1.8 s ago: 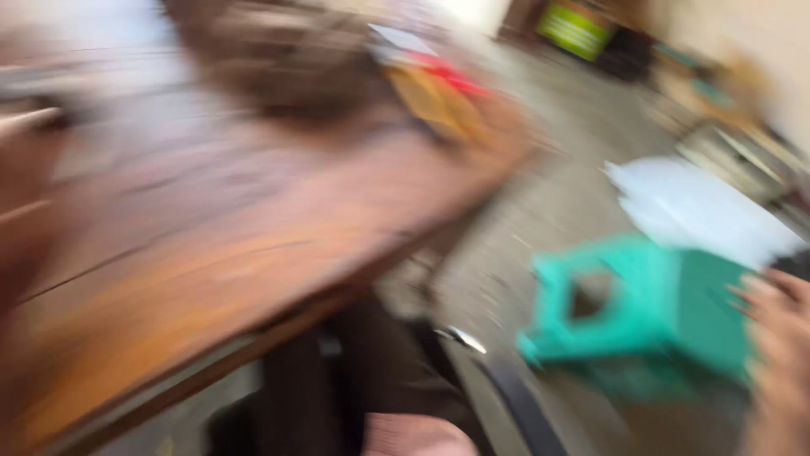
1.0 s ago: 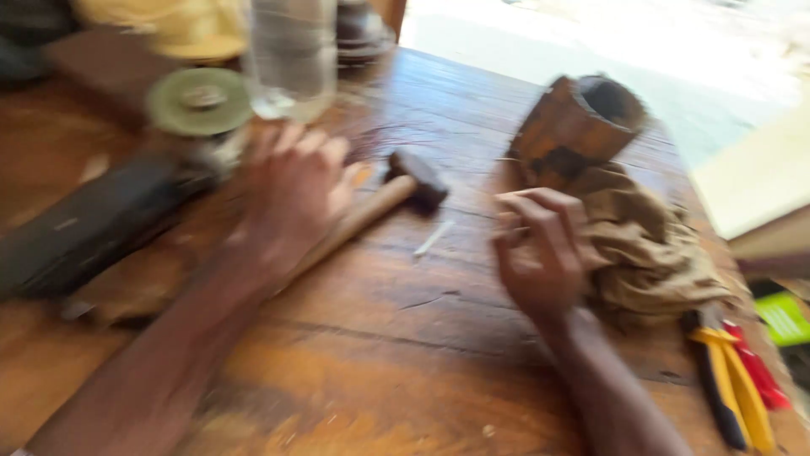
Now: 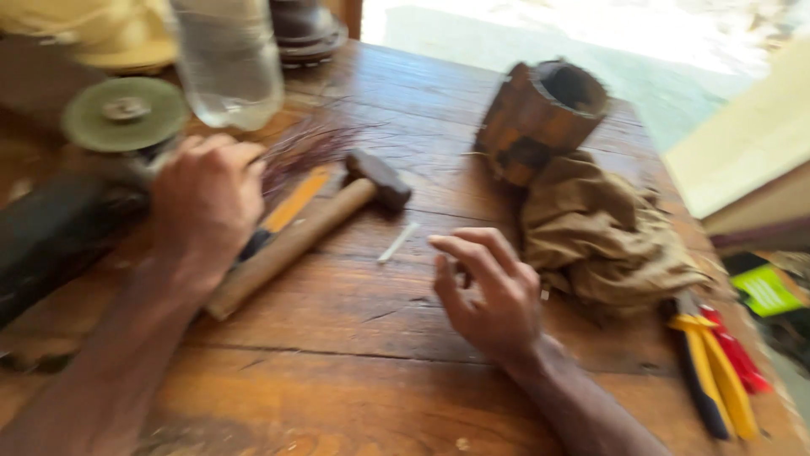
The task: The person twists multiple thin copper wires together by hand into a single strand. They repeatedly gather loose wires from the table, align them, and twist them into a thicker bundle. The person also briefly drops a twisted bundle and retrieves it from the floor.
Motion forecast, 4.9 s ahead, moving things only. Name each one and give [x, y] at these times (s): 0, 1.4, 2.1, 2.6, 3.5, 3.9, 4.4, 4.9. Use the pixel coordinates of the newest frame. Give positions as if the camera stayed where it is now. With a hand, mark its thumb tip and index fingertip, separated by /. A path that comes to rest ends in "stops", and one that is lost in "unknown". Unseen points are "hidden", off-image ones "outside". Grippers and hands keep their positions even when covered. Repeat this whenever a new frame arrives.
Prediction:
bundle of thin copper wires: hidden hidden hidden hidden [487, 216] [461, 219] [399, 237] [405, 246]
left hand: [262, 166]/[259, 152] [262, 148]/[256, 137] [249, 120]/[257, 105] [401, 230]/[410, 209] [314, 174]/[283, 114] [363, 191]/[352, 159] [317, 176]/[339, 166] [364, 205]/[363, 175]
right hand: [440, 255]/[438, 238] [437, 256]/[437, 241] [434, 259]/[435, 243] [428, 260]/[435, 221] [490, 210]/[491, 209] [463, 230]/[465, 212] [420, 271]/[419, 246] [416, 269]/[412, 248]

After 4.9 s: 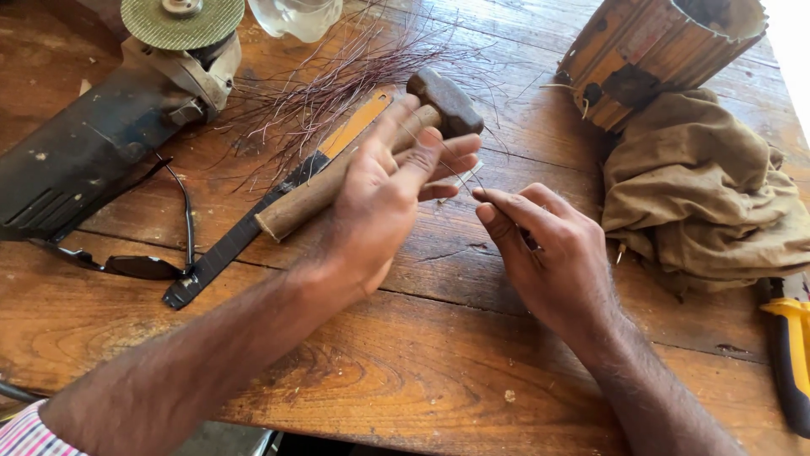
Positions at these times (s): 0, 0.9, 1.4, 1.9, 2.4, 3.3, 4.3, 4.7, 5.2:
bundle of thin copper wires: [471, 185] [467, 191] [458, 185] [470, 191] [459, 185] [391, 165] [492, 232] [487, 194] [489, 190]
left hand: [431, 133]/[430, 100] [429, 130]/[452, 126] [415, 119]/[432, 116] [440, 143]/[454, 131] [424, 130]/[442, 128] outside [412, 113]/[419, 98] [337, 103]/[313, 71] [293, 47]/[298, 31]
right hand: [480, 212]/[477, 188] [474, 222]/[472, 211] [473, 224]/[472, 213] [474, 221]/[473, 204] [474, 220]/[470, 207] [462, 239]/[459, 224] [484, 227]/[471, 220] [490, 213]/[481, 209] [492, 209]/[482, 208]

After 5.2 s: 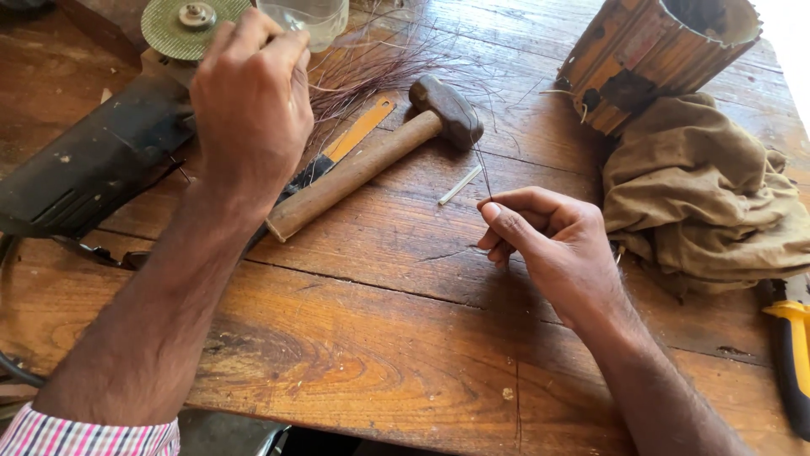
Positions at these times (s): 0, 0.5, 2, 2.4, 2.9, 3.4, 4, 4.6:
bundle of thin copper wires: [489, 193] [490, 194] [514, 197] [514, 204] [528, 240] [606, 154] [608, 271] [563, 256]
left hand: [299, 56]/[304, 41] [287, 34]/[292, 26] [358, 62]/[358, 43] [354, 54]/[354, 38] [441, 146]/[443, 128] [456, 180]/[461, 166] [389, 94]/[391, 86] [393, 113]/[401, 111]
right hand: [491, 211]/[481, 210] [492, 210]/[482, 210] [513, 194]/[503, 199] [516, 191]/[507, 198] [571, 173]/[560, 174] [645, 158]/[626, 153] [744, 190]/[741, 191] [582, 207]/[587, 219]

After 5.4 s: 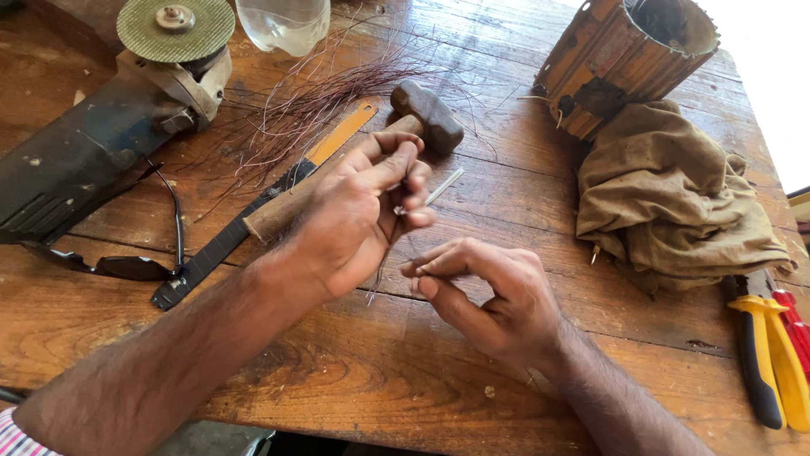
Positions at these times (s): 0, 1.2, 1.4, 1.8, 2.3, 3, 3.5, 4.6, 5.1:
bundle of thin copper wires: [386, 260] [496, 208] [491, 211] [497, 221] [504, 235] [464, 212] [465, 217] [432, 218] [435, 218]
left hand: [405, 149]/[416, 148] [471, 227]/[472, 231] [469, 234]/[467, 236] [476, 251]/[469, 251] [463, 253]/[461, 248] [447, 204]/[455, 196] [446, 196]/[450, 171] [427, 170]/[442, 168] [429, 169]/[435, 166]
right hand: [428, 279]/[428, 279] [515, 185]/[498, 179] [505, 191]/[490, 184] [500, 192]/[487, 193] [511, 187]/[496, 184] [471, 210]/[453, 214] [467, 212]/[451, 217] [448, 228]/[430, 236] [448, 233]/[429, 243]

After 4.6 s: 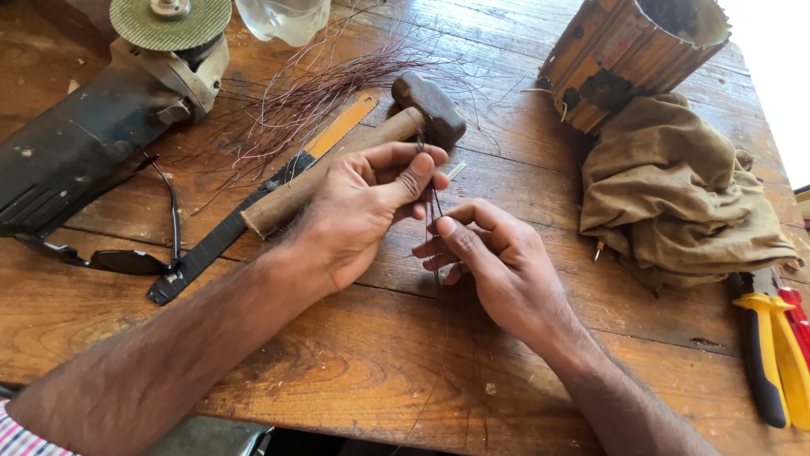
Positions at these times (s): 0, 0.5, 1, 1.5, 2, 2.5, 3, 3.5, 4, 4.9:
bundle of thin copper wires: [433, 213] [436, 212] [452, 211] [425, 212] [396, 191] [385, 156] [464, 174] [412, 167] [381, 154] [445, 174]
left hand: [429, 164]/[444, 162] [430, 162]/[436, 160] [427, 154]/[440, 158] [397, 121]/[403, 121] [330, 58]/[335, 61] [305, 40]/[325, 52] [445, 160]/[449, 146] [401, 117]/[405, 117] [315, 51]/[321, 61] [404, 130]/[415, 128]
right hand: [449, 223]/[431, 231] [449, 228]/[429, 238] [450, 226]/[427, 241] [435, 225]/[411, 256] [427, 234]/[410, 264] [460, 223]/[448, 233] [479, 200]/[477, 198] [438, 228]/[432, 240] [439, 235]/[423, 254] [460, 215]/[472, 166]

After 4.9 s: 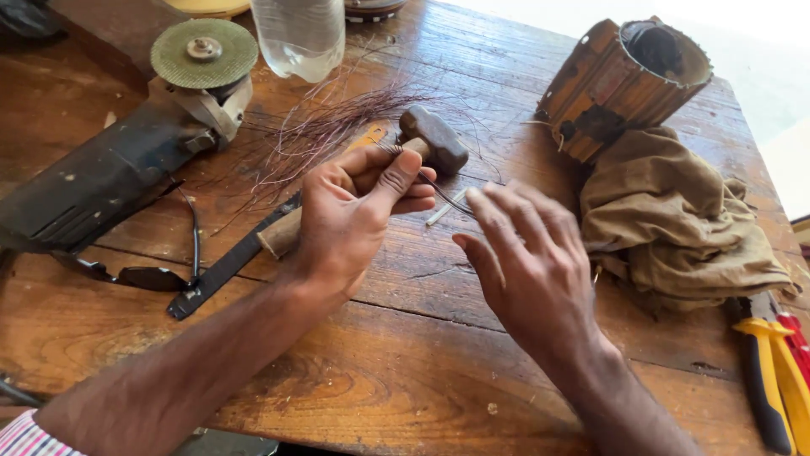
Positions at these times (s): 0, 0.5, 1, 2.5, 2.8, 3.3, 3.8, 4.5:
bundle of thin copper wires: [449, 200] [466, 200] [495, 212] [480, 216] [417, 256] [481, 229] [485, 209] [439, 253]
left hand: [411, 160]/[421, 157] [412, 154]/[419, 155] [435, 199]/[456, 189] [420, 191]/[420, 200] [412, 188]/[408, 195] [411, 186]/[411, 188] [433, 205]/[458, 196] [430, 208]/[445, 209]
right hand: [463, 239]/[474, 193] [484, 224]/[479, 201] [501, 220]/[495, 209] [500, 233]/[488, 230] [452, 293]/[445, 293] [510, 246]/[485, 252] [495, 224]/[498, 204] [479, 279]/[460, 277]

